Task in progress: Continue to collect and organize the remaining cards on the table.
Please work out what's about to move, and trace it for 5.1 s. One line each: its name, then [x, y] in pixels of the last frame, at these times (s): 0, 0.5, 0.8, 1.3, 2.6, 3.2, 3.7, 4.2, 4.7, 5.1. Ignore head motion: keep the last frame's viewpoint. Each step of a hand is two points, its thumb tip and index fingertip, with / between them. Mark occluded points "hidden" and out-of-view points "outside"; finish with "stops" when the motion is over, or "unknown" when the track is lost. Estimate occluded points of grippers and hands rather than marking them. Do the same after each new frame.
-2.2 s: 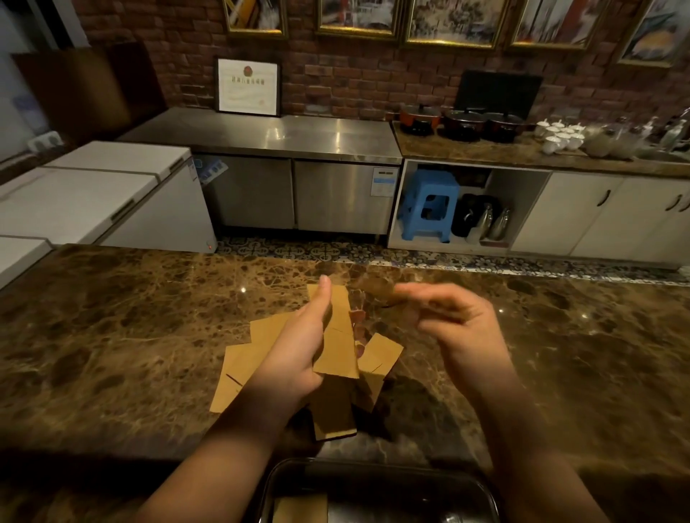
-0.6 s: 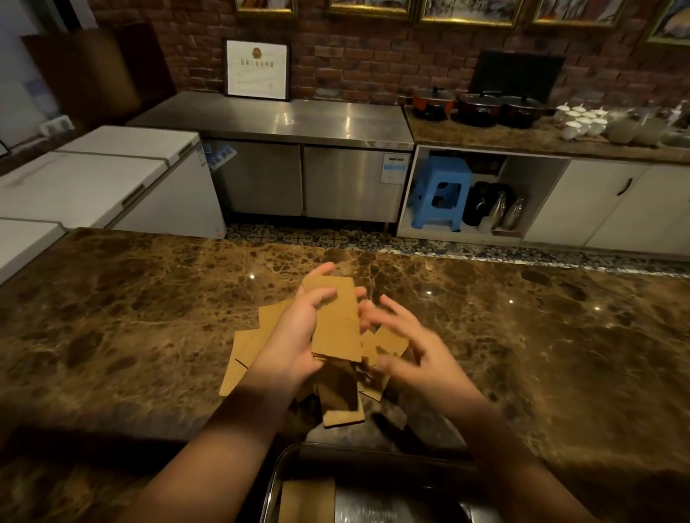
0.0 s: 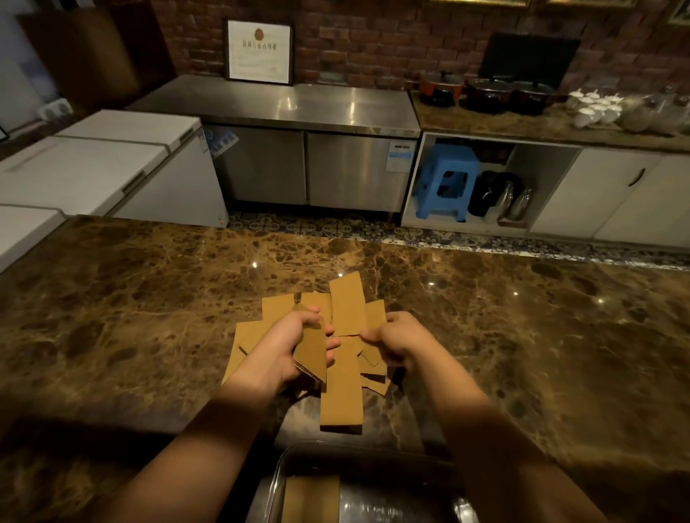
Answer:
stack of brown cardboard cards: [310, 349] [338, 322] [350, 302] [357, 323] [350, 305] [338, 299] [366, 313] [341, 314] [295, 351] [289, 350]
handful of brown cardboard cards: hidden hidden hidden hidden hidden hidden hidden [350, 398] [345, 372] [371, 350]
left hand: [317, 319]/[321, 310] [343, 271]/[345, 264] [363, 259]/[351, 228] [381, 317]/[392, 270] [354, 253]/[368, 270] [341, 260]/[348, 245] [387, 293]/[383, 259] [345, 285]/[346, 262] [299, 315]/[297, 303] [293, 314]/[292, 304]
right hand: [363, 335]/[365, 332] [439, 307]/[430, 296] [426, 294]/[417, 280] [446, 298]/[431, 274] [420, 316]/[420, 306] [423, 297]/[419, 275] [402, 313]/[401, 304] [396, 297]/[378, 267] [323, 372]/[370, 326] [385, 340]/[394, 332]

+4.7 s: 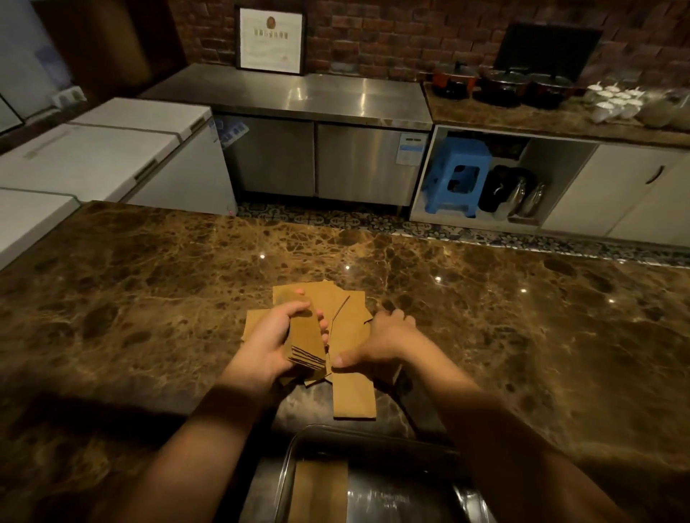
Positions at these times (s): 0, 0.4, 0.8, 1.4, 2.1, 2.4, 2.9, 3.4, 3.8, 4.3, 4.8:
stack of brown cardboard cards: [305, 339] [299, 337] [342, 310] [341, 278] [337, 312] [330, 293] [341, 299] [355, 295] [316, 283] [355, 305] [338, 305]
handful of brown cardboard cards: [354, 361] [381, 341] [414, 313] [435, 303] [395, 293] [405, 277] [430, 295] [425, 279] [437, 305] [422, 294] [402, 299]
left hand: [310, 304]/[309, 292] [305, 302]/[303, 292] [358, 264]/[358, 257] [345, 257]/[335, 223] [359, 246]/[370, 268] [346, 267]/[356, 240] [329, 238]/[354, 245] [366, 272]/[367, 243] [313, 239]/[321, 236] [358, 256]/[378, 259] [345, 248]/[362, 249]
right hand: [333, 360]/[380, 317] [395, 331]/[404, 323] [432, 311]/[428, 290] [450, 293]/[434, 263] [423, 309]/[396, 293] [430, 302]/[411, 279] [441, 279]/[447, 256] [403, 341]/[381, 321] [444, 280]/[464, 254] [432, 277]/[431, 251] [433, 318]/[447, 309]

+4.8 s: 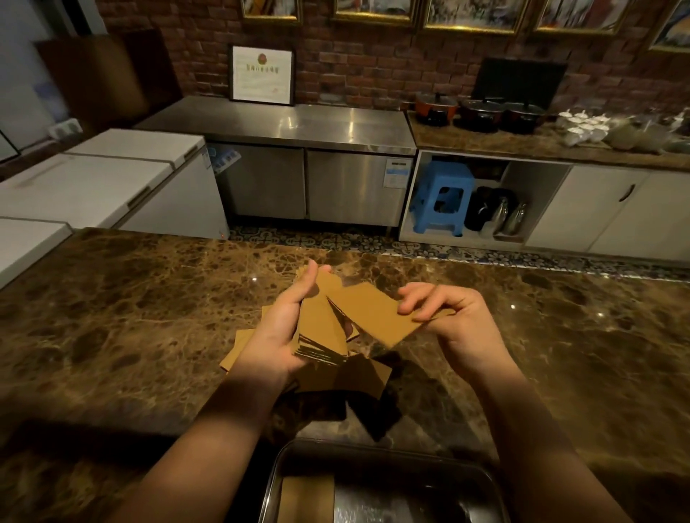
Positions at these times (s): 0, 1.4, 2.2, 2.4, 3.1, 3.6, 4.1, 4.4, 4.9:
stack of brown cardboard cards: [321, 321] [336, 330] [336, 350] [329, 356] [341, 318] [338, 333] [357, 303] [411, 294] [461, 344]
handful of brown cardboard cards: [379, 313] [403, 311] [383, 336] [398, 352] [395, 318] [385, 293] [377, 307] hidden hidden
left hand: [326, 267]/[343, 268] [349, 320]/[353, 277] [356, 286]/[376, 302] [329, 270]/[371, 309] [327, 270]/[346, 253] [328, 267]/[353, 274] [345, 251]/[358, 245] [419, 267]/[407, 240] [451, 305]/[450, 319]
right hand: [409, 330]/[418, 320] [404, 276]/[401, 267] [380, 312]/[365, 291] [376, 321]/[357, 318] [401, 290]/[390, 269] [405, 283]/[411, 267] [388, 328]/[388, 329] [441, 297]/[436, 278] [466, 357]/[480, 335]

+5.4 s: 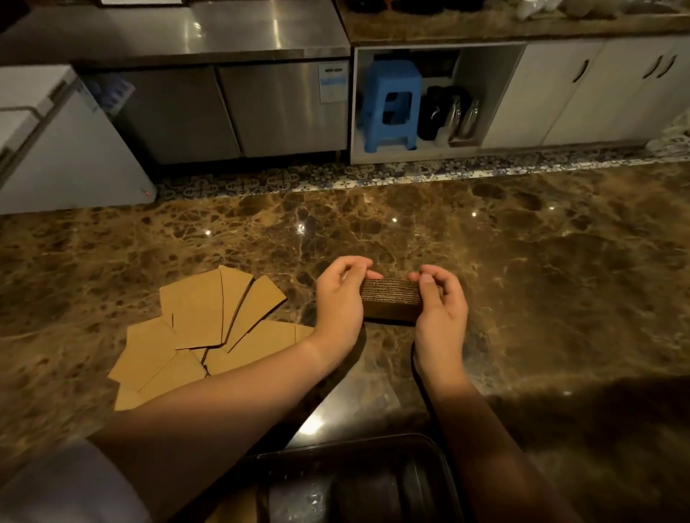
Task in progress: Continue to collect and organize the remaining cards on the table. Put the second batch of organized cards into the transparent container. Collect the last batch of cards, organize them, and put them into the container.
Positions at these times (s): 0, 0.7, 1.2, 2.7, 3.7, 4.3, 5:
stack of brown cardboard cards: [389, 299] [386, 303] [274, 383] outside outside outside outside
bunch of brown cardboard cards: [196, 329] [196, 329] [196, 329] [196, 329] [196, 329] [212, 314] [238, 305]
left hand: [359, 265]/[372, 266] [355, 267]/[369, 271] [281, 386]/[211, 263] outside/[141, 483] [185, 438]/[196, 421] [181, 326]/[171, 303] [219, 300]/[189, 292]
right hand: [424, 278]/[420, 270] [383, 321]/[394, 283] [288, 488]/[323, 368] outside outside [226, 313]/[254, 311] [208, 311]/[230, 287]

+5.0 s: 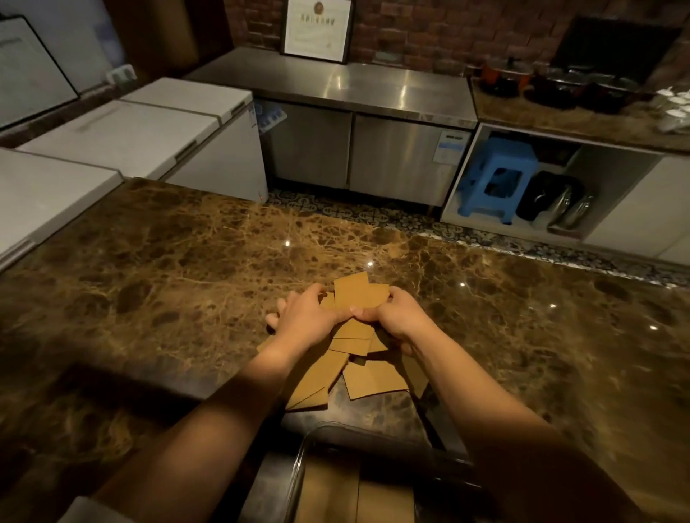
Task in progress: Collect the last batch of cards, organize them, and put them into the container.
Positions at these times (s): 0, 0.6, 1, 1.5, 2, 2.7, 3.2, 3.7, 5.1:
bunch of brown cardboard cards: [354, 315] [371, 293] [361, 269] [362, 261] [321, 261] [320, 238] [351, 300] [360, 281] [365, 275]
left hand: [355, 305]/[326, 290] [369, 271]/[388, 256] [354, 261]/[344, 234] [313, 241]/[327, 225] [316, 237]/[348, 235] [330, 231]/[305, 206] [379, 265]/[392, 278] [374, 274]/[348, 217] [366, 253]/[364, 239]
right hand: [347, 311]/[362, 297] [395, 263]/[399, 241] [398, 268]/[394, 250] [410, 274]/[412, 254] [407, 278]/[403, 251] [424, 283]/[415, 255] [420, 275]/[404, 254] [415, 261]/[410, 244] [403, 276]/[403, 256]

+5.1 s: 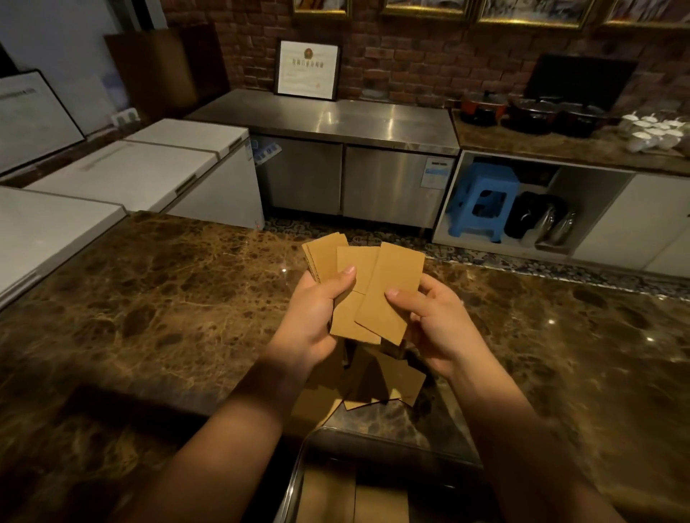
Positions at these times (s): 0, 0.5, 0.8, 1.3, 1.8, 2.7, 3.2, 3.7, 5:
bunch of brown cardboard cards: [354, 289] [328, 287] [337, 293] [352, 296] [345, 299] [317, 314] [339, 282] [331, 293] [355, 307]
left hand: [354, 269]/[352, 257] [333, 270]/[319, 229] [326, 253]/[339, 243] [346, 261]/[344, 245] [348, 272]/[346, 243] [322, 283]/[316, 271] [354, 273]/[333, 229] [318, 232]/[345, 249] [368, 300]/[359, 256]
right hand: [387, 288]/[387, 271] [399, 277]/[395, 259] [396, 280]/[385, 266] [378, 307]/[382, 300] [363, 308]/[357, 274] [405, 290]/[406, 284] [390, 270]/[386, 259] [388, 307]/[382, 293] [398, 279]/[409, 252]

